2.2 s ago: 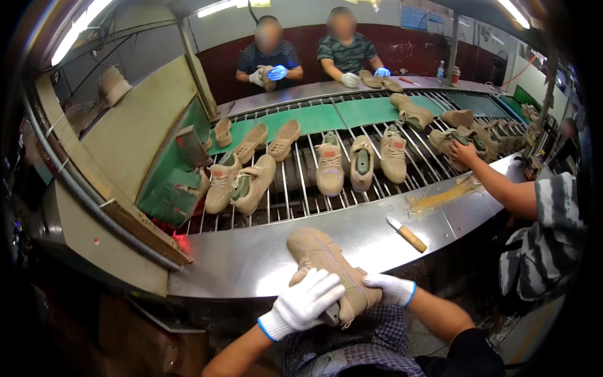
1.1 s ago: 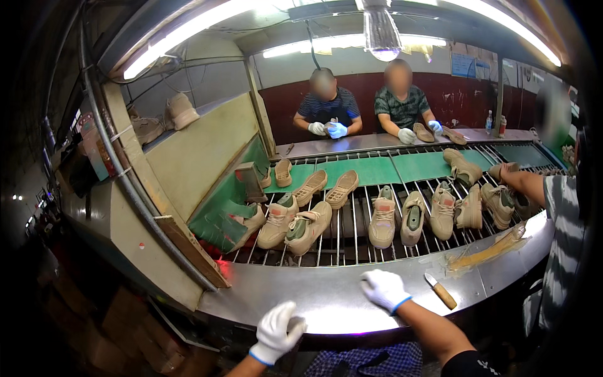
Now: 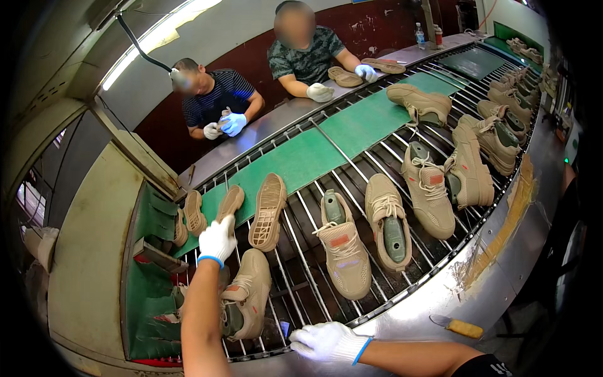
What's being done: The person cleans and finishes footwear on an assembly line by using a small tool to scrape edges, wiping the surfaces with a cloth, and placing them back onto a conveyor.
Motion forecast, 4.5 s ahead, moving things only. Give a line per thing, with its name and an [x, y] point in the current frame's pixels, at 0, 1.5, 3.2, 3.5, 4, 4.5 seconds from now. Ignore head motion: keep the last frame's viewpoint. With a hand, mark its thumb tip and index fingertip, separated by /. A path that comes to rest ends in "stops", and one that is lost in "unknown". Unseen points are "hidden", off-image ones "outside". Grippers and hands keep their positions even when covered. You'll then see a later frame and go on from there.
beige laced shoe upper on a last: [344, 247] [344, 247] [403, 375] outside [421, 369] outside
tan rubber sole: [268, 212] outside [319, 373] [325, 358] outside outside
tan rubber sole: [228, 208] [217, 376] stops
left hand: [230, 237]/[231, 219] outside [298, 376]/[287, 367] [312, 330]/[291, 318] outside/[323, 371] outside
right hand: [295, 348]/[297, 339] [321, 345]/[320, 336] [398, 362]/[395, 364] outside [439, 359]/[418, 362] outside

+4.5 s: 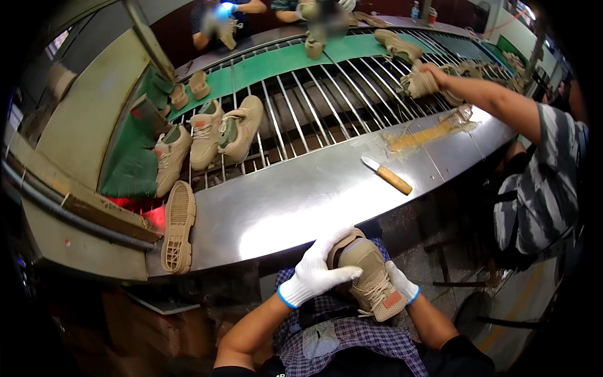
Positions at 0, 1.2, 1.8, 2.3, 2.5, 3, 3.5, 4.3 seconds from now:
beige laced shoe upper on a last: [370, 278] [330, 277] [341, 287] [338, 293] [336, 293] [332, 297] [325, 296] [308, 294]
tan rubber sole: [343, 254] [321, 230] [334, 247] [335, 241] [329, 253] [338, 257] [321, 261] [317, 258]
left hand: [356, 269]/[347, 227] [331, 251]/[329, 200] [327, 276]/[308, 257] [333, 246]/[342, 228] [334, 276]/[337, 229] [326, 276]/[335, 232] [320, 311]/[286, 251] [297, 276]/[296, 235]
right hand: [383, 260]/[361, 267] [355, 256]/[334, 256] [350, 262]/[336, 213] [354, 265]/[344, 218] [359, 261]/[347, 216] [362, 262]/[351, 222] [351, 231]/[329, 217] [346, 283]/[340, 262]

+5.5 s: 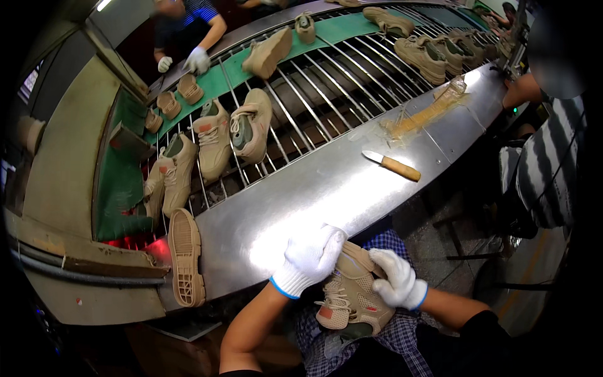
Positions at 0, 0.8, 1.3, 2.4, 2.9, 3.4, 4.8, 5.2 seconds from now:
beige laced shoe upper on a last: [352, 297] [354, 296] [345, 293] [349, 289] [346, 270] [335, 279] [354, 258] [354, 253]
tan rubber sole: [364, 259] [363, 257] [346, 252] [355, 245] [372, 266] [377, 266] [377, 292] [373, 277]
left hand: [337, 237]/[340, 237] [331, 222]/[327, 230] [299, 219]/[315, 222] [292, 266]/[323, 256] [356, 293]/[341, 248] [338, 287]/[322, 251] [372, 307]/[353, 287] [376, 293]/[349, 279]
right hand: [369, 281]/[373, 250] [366, 273]/[354, 236] [370, 284]/[355, 253] [383, 313]/[361, 248] [373, 239]/[356, 234] [399, 258]/[385, 239] [379, 310]/[379, 273] [379, 298]/[374, 255]

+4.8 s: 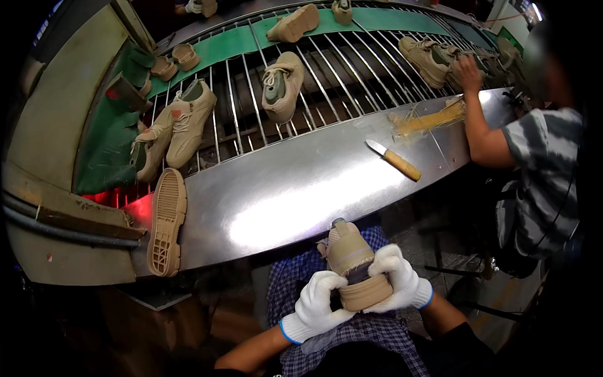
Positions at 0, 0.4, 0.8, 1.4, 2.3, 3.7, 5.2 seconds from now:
beige laced shoe upper on a last: [349, 253] [350, 247] [356, 253] [341, 245] [272, 148] [289, 191] [275, 191]
tan rubber sole: [365, 292] [364, 275] [366, 273] [381, 239] [307, 157] [295, 159] [267, 170]
small knife with wooden handle: [394, 160] [394, 160] [394, 160] [394, 160] hidden hidden [384, 145]
left hand: [355, 305]/[342, 282] [362, 293]/[339, 273] [364, 293]/[337, 258] [341, 289]/[316, 224] [270, 145]/[222, 104] [288, 222]/[254, 177] [316, 166]/[298, 137]
right hand: [363, 310]/[372, 273] [366, 298]/[370, 254] [371, 291]/[367, 231] [333, 258]/[313, 224] [256, 87]/[251, 86] [299, 205]/[313, 194] [374, 153]/[385, 144]

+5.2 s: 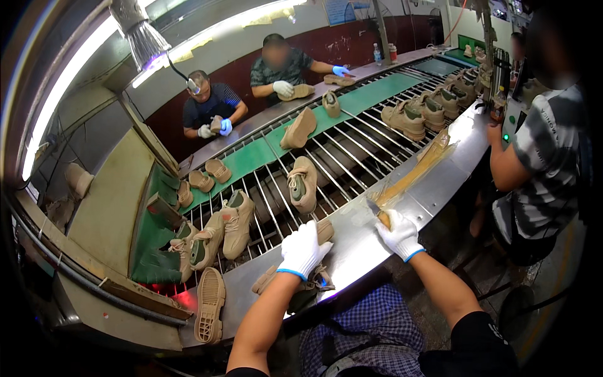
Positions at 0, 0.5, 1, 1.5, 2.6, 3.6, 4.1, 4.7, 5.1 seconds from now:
beige laced shoe upper on a last: [300, 273] [277, 286] [283, 288] [286, 284] [274, 291] [265, 293] [292, 292] [291, 308] [294, 302]
tan rubber sole: [291, 258] [266, 271] [272, 271] [275, 270] [261, 283] [260, 277] [289, 270] [293, 291] [297, 285]
small knife with wooden handle: [381, 215] [367, 233] [296, 276] [290, 277] [269, 300] [322, 256] stops
left hand: [329, 248]/[310, 229] [260, 312]/[224, 288] [274, 293]/[256, 273] [276, 287]/[265, 270] [297, 285]/[277, 256] [292, 309]/[270, 295] [317, 321]/[294, 292] [317, 330]/[317, 317] [308, 334]/[304, 316]
right hand: [377, 224]/[385, 213] [363, 245]/[368, 235] [314, 284]/[317, 267] [303, 278]/[313, 272] [298, 295]/[305, 287] [294, 275]/[286, 267] [319, 282]/[311, 267] [321, 306]/[339, 294] [314, 295]/[309, 296]

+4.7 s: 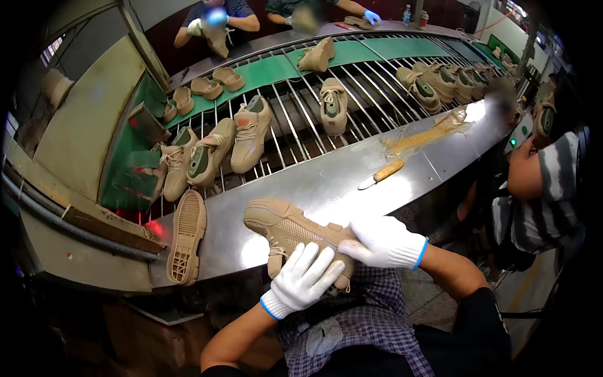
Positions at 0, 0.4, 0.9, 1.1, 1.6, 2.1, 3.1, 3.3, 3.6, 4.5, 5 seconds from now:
beige laced shoe upper on a last: [301, 245] [303, 238] [376, 93] [371, 82] [371, 82] [371, 82] hidden hidden hidden hidden hidden
beige laced shoe upper on a last: [333, 107] [333, 107] [333, 107] [333, 107] [333, 107] [345, 126] [341, 219] [326, 209] [371, 254] [356, 282] [346, 283]
tan rubber sole: [306, 223] [310, 217] [390, 93] [376, 76] [376, 76] [376, 76] hidden hidden hidden hidden hidden
tan rubber sole: [187, 238] [187, 238] [187, 238] [187, 238] [187, 238] [187, 238] [256, 266] [281, 261] [330, 274] [320, 262] [318, 263]
left hand: [331, 276]/[337, 260] [320, 280]/[325, 257] [254, 244]/[238, 229] [255, 243]/[243, 232] [252, 239]/[245, 233] [252, 232]/[245, 227] [233, 226]/[240, 217] [263, 228]/[262, 211] [329, 243]/[332, 227] [339, 284]/[320, 235] [331, 285]/[312, 238]
right hand: [341, 246]/[358, 235] [331, 232]/[318, 233] [390, 118]/[384, 116] [379, 182]/[371, 174] [326, 125]/[345, 104] [360, 128]/[359, 118] [319, 266]/[311, 229] [311, 261]/[305, 226] [356, 243]/[351, 223] [369, 262]/[343, 274] [359, 267]/[340, 279]

